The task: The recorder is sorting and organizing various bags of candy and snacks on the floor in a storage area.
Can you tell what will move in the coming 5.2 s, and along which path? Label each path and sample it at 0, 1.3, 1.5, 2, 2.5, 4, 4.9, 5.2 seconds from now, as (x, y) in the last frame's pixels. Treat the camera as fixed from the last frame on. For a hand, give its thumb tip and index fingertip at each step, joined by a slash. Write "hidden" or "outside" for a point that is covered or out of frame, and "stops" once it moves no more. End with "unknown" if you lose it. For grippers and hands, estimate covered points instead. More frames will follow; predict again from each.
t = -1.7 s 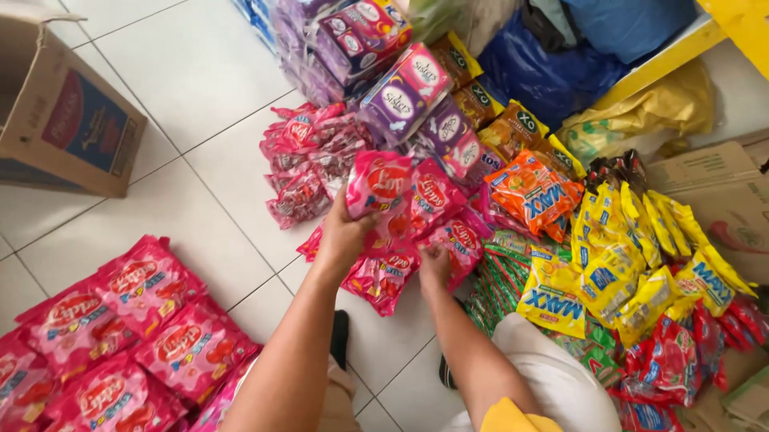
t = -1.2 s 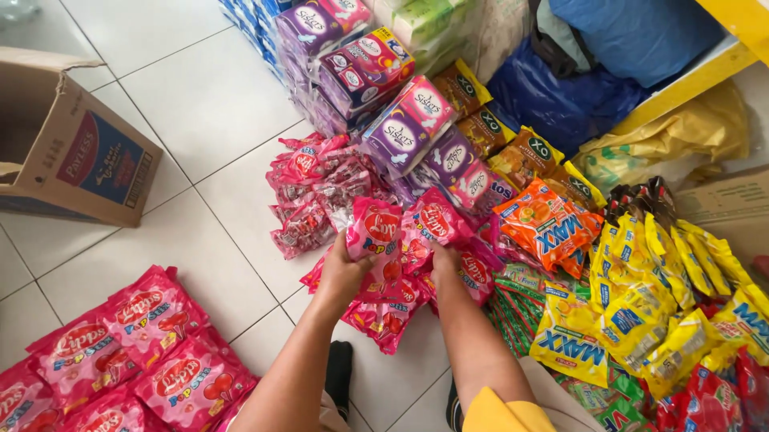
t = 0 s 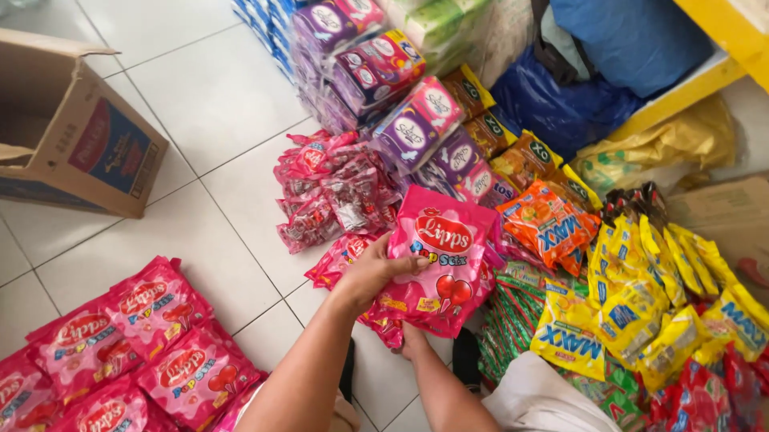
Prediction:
pink Lipps Pop Stix bags: (439, 258) (395, 217) (397, 220) (391, 210) (388, 212) (423, 238) (261, 297) outside
pink Lipps Pop Stix bag: hidden (470, 237) (473, 222) stops
left hand: (424, 263)/(422, 235) (384, 226)/(376, 204) (388, 229)/(378, 207) (387, 216)/(374, 202) (387, 221)/(371, 203) (405, 228)/(403, 216) (260, 315)/(235, 257) outside/(108, 404)
right hand: (398, 309)/(390, 310) (470, 260)/(463, 240) (475, 237)/(468, 229) (378, 274)/(390, 254) (384, 229)/(374, 213) (487, 227)/(448, 210) (311, 303)/(326, 254) (191, 414)/(180, 371)

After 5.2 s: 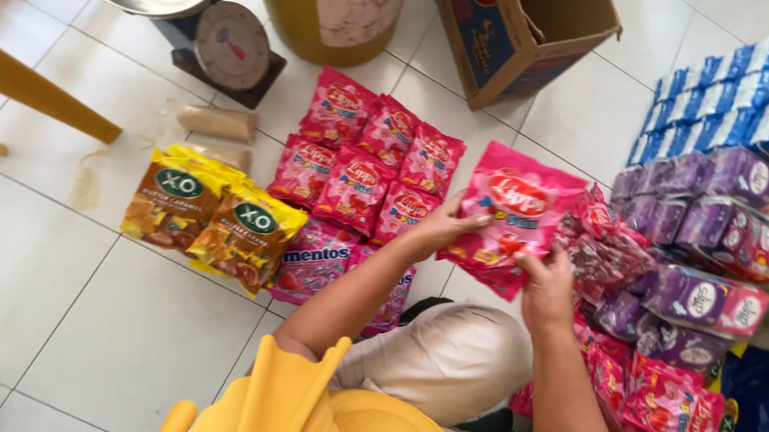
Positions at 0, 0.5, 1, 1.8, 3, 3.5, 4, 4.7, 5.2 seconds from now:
pink Lipps Pop Stix bags: (511, 216) (375, 164) (343, 108) (335, 100) stops
pink Lipps Pop Stix bag: (673, 400) (673, 400) (673, 400) (673, 400) (665, 363) (662, 370) (715, 398) (713, 393) (666, 344)
left hand: (489, 219)/(490, 192) (363, 176)/(358, 150) (339, 132)/(320, 103) (388, 135)/(381, 126) (674, 358)/(659, 348) (666, 361)/(642, 365) (726, 382)/(718, 373) (732, 399)/(733, 391) (694, 348)/(690, 333)
right hand: (520, 254)/(535, 230) (378, 197)/(401, 174) (353, 192)/(365, 170) (413, 162)/(422, 150) (632, 380)/(631, 376) (644, 386)/(646, 387) outside outside (622, 396)/(615, 403)

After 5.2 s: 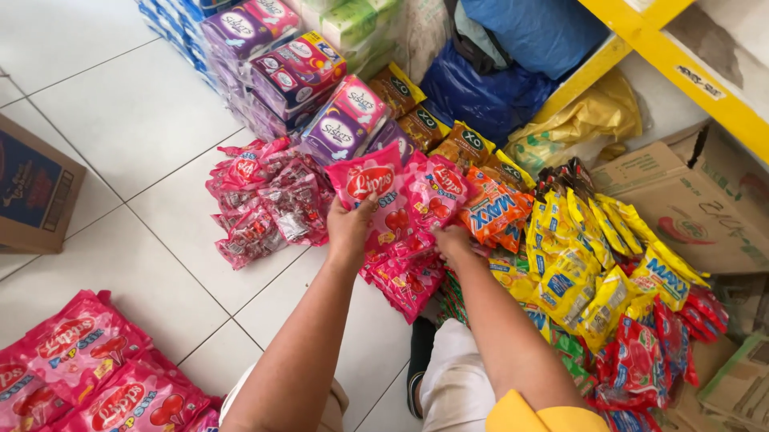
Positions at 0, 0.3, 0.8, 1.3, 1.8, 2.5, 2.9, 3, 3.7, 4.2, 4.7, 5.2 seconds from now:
pink Lipps Pop Stix bag: (375, 202) (364, 204) (374, 205) (408, 209) (400, 220) (344, 226) (320, 230) (279, 241) outside outside outside outside
pink Lipps Pop Stix bag: (435, 192) (433, 193) (367, 196) (399, 212) (380, 226) (308, 235) (287, 252) (229, 282) outside outside outside outside
left hand: (373, 196)/(364, 187) (368, 198)/(359, 190) (346, 182)/(378, 180) (399, 216)/(397, 187) (404, 207)/(396, 188) (358, 191)/(363, 187) (338, 177)/(331, 175) (310, 179)/(308, 162) outside outside outside outside
right hand: (431, 228)/(436, 234) (463, 213)/(459, 204) (429, 225)/(440, 223) (431, 211)/(431, 181) (428, 209)/(430, 180) (409, 220)/(408, 186) (389, 223)/(384, 200) (368, 237)/(361, 210) outside/(84, 422) outside outside outside

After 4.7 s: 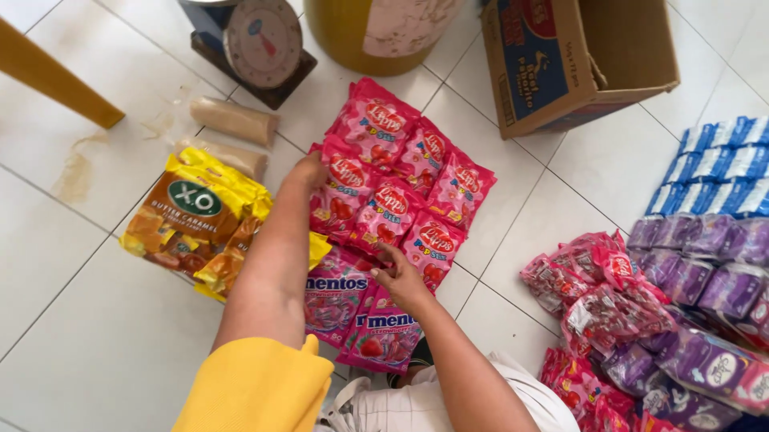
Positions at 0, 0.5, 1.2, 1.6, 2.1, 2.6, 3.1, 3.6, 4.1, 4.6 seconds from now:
pink Lipps Pop Stix bag: (340, 190) (356, 189) (356, 196) stops
left hand: (325, 173)/(323, 161) (380, 185)/(378, 168) (685, 412)/(687, 404) (660, 426)/(660, 423) (654, 429)/(636, 420) (690, 394)/(664, 414) outside outside outside outside
right hand: (371, 270)/(379, 242) (405, 261)/(417, 236) (677, 430)/(681, 419) outside outside outside outside outside outside outside

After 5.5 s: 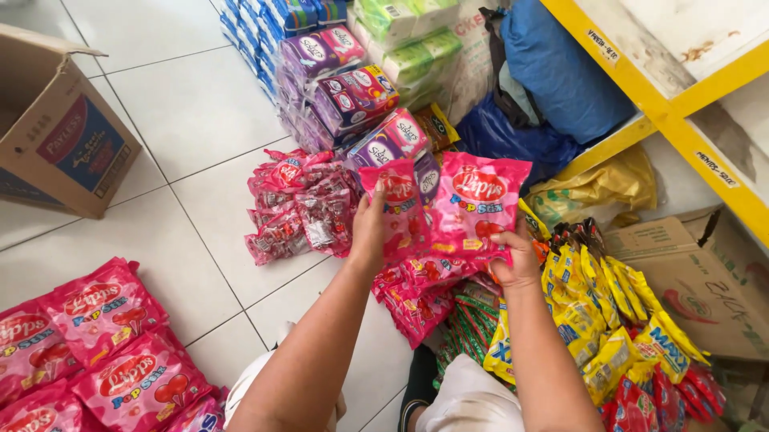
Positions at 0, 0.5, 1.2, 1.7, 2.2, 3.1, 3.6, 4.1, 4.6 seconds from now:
pink Lipps Pop Stix bag: (396, 210) (424, 229) (405, 217) (336, 227) (195, 317) (32, 393) (23, 367) (25, 343) hidden
pink Lipps Pop Stix bag: (476, 206) (433, 224) (413, 209) (347, 214) (212, 294) (59, 373) (38, 358) (46, 331) (46, 331)
left hand: (378, 184)/(380, 188) (412, 207)/(409, 192) (374, 182)/(383, 179) (310, 180)/(298, 178) (185, 292)/(160, 271) (61, 386)/(4, 377) (63, 386)/(12, 374) (193, 292)/(190, 287) (414, 239)/(412, 234)
right hand: (496, 238)/(507, 206) (463, 222)/(459, 204) (420, 241)/(428, 205) (345, 270)/(353, 226) (245, 342)/(221, 292) (111, 399)/(112, 346) (142, 390)/(134, 370) (227, 319)/(218, 300) (421, 258)/(418, 251)

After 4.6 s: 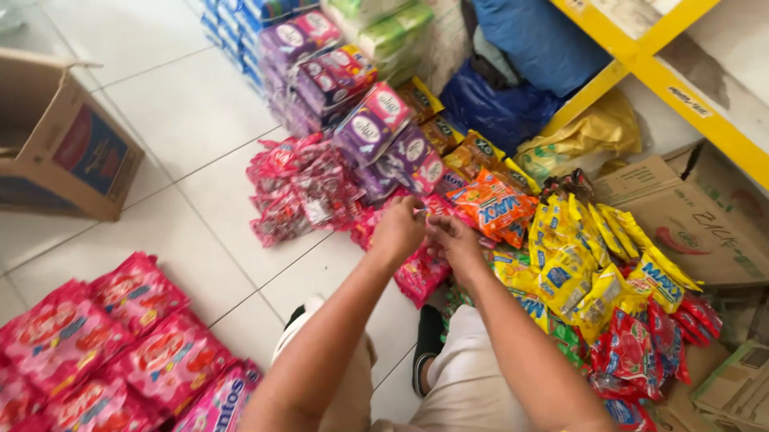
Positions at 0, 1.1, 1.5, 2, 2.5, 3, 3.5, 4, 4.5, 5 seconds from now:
pink Lipps Pop Stix bag: (442, 216) (436, 221) (452, 200) (462, 204) (421, 188) (422, 194) (399, 191) (423, 190) (439, 171) (421, 174)
pink Lipps Pop Stix bag: hidden hidden hidden hidden (451, 228) (449, 228) (484, 173) (431, 181) (434, 170) (396, 190)
left hand: (421, 210)/(418, 205) (429, 217)/(411, 199) (440, 197)/(435, 174) (452, 203)/(453, 182) (417, 183)/(414, 173) (421, 188)/(417, 176) (387, 175)/(390, 177) (432, 198)/(419, 171) (435, 196)/(429, 175) (419, 160)/(389, 150)
right hand: (430, 230)/(426, 223) (453, 225)/(451, 220) (488, 213)/(479, 188) (477, 203)/(480, 182) (452, 242)/(450, 235) (431, 245)/(433, 255) (508, 202)/(506, 184) (458, 206)/(463, 202) (458, 192)/(463, 188) (394, 215)/(384, 177)

